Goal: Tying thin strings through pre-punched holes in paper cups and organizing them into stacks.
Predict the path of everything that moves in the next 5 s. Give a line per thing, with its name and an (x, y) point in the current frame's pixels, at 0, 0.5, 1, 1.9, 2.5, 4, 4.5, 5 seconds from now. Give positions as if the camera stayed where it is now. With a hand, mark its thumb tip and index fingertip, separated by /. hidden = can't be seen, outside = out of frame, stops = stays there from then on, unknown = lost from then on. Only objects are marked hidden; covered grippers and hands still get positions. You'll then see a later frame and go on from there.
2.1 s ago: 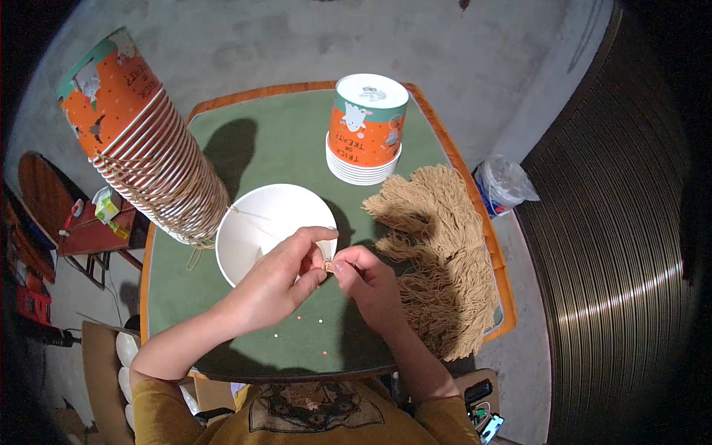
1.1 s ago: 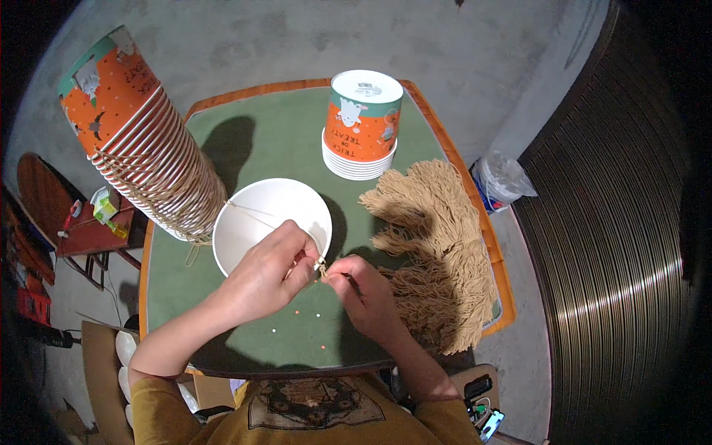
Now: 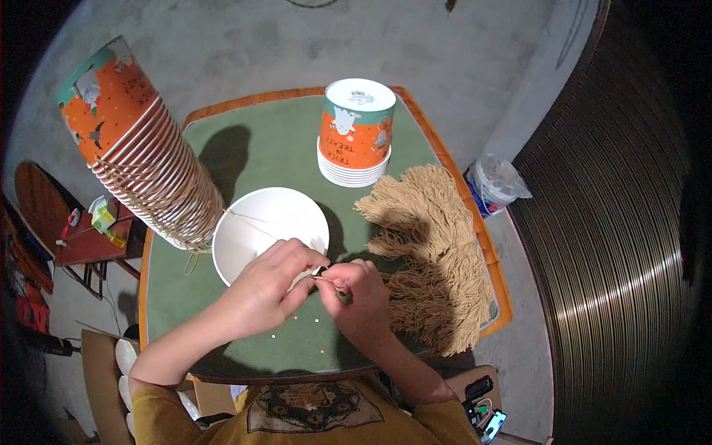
orange Halloween paper cup: (270, 234) (270, 234) (270, 233) (270, 238) (289, 222) stops
thin tan string: (318, 277) (317, 282) (317, 282) (318, 285) (312, 270) (305, 268) stops
left hand: (311, 280)/(316, 267) (308, 283)/(305, 277) (305, 283)/(302, 276) (296, 295)/(287, 274) (256, 284)/(246, 272) (281, 279)/(288, 281) (274, 265)/(279, 268) (269, 261)/(276, 264)
right hand: (322, 283)/(334, 276) (327, 295)/(332, 283) (321, 295)/(327, 290) (320, 300)/(326, 294) (302, 312)/(300, 303) (294, 313)/(294, 309) (304, 321)/(303, 316) (300, 319)/(295, 312)

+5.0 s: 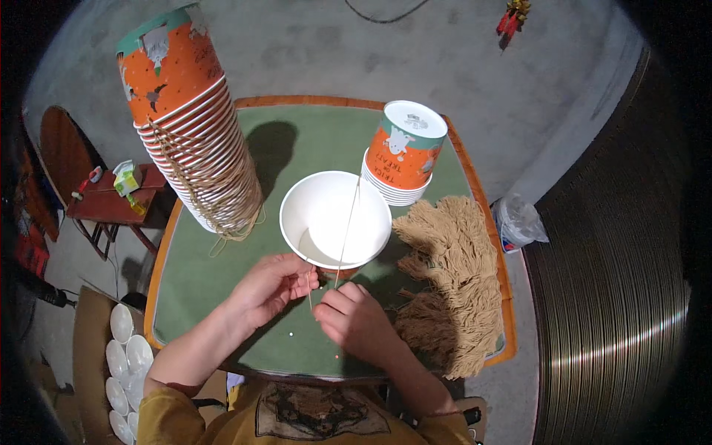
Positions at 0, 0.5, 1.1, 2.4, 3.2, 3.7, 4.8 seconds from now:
orange Halloween paper cup: (335, 224) (336, 220) (163, 15) (154, 58) (163, 57) stops
thin tan string: (337, 275) (369, 216) hidden (228, 84) hidden hidden hidden
orange Halloween paper cup: (405, 145) (405, 145) (405, 145) (405, 145) (404, 139) (412, 125) (464, 77)
left hand: (306, 260)/(311, 264) (283, 264)/(291, 234) unknown
right hand: (324, 321)/(321, 313) (385, 248)/(385, 238) (327, 3)/(299, 10) (223, 77)/(235, 57) (414, 150)/(428, 132) (426, 114)/(430, 106) (489, 119)/(496, 105)

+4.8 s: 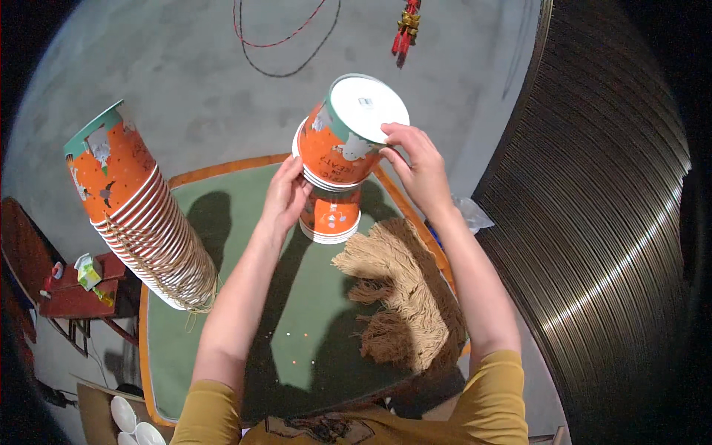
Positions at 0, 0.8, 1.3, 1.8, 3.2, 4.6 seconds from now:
orange Halloween paper cup: (352, 129) (391, 190) (376, 216) (274, 237) (281, 231) (281, 231)
orange Halloween paper cup: (327, 181) (263, 185) (259, 202) stops
orange Halloween paper cup: (325, 187) (238, 146) (244, 149) (199, 132) (275, 301) (273, 305)
left hand: (296, 158)/(302, 151) (227, 170)/(227, 165) (238, 164)/(241, 151) (175, 185)/(176, 161) (284, 356)/(292, 332) (298, 383)/(285, 382)
right hand: (387, 152)/(390, 138) (428, 230)/(426, 227) (415, 252)/(411, 247) (316, 265)/(307, 261) (393, 287)/(397, 281) (324, 366)/(321, 357)

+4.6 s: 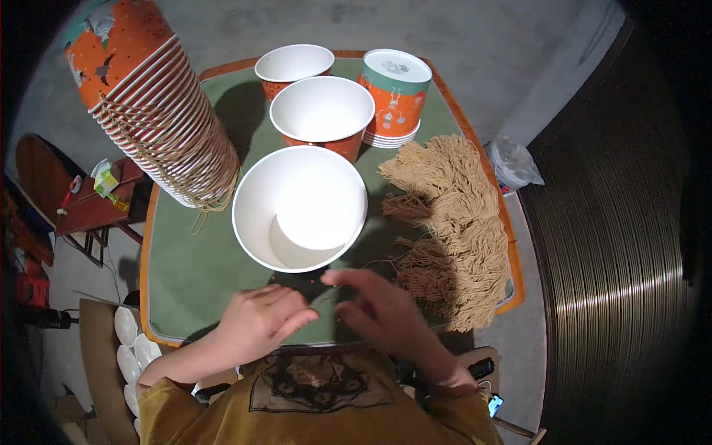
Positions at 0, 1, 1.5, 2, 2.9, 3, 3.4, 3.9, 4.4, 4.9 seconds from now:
thin tan string: (320, 295) (333, 270) (330, 253) (335, 259) (354, 260) (358, 257) (354, 226) (370, 228) (382, 231) (376, 232)
left hand: (312, 314)/(296, 310) (297, 262)/(304, 247) (300, 259)/(313, 239) (307, 263)/(321, 238) (337, 240)/(332, 235) (339, 232)/(336, 226) (349, 245)/(359, 214) (364, 230)/(360, 232) (365, 240)/(368, 249) (362, 242)/(365, 248)
right hand: (349, 297)/(348, 284) (339, 279)/(346, 274) (337, 262)/(342, 257) (331, 264)/(343, 263) (359, 262)/(368, 257) (367, 249)/(374, 244) (355, 233)/(357, 234) (380, 227)/(374, 222) (398, 203)/(403, 196) (362, 259)/(380, 245)

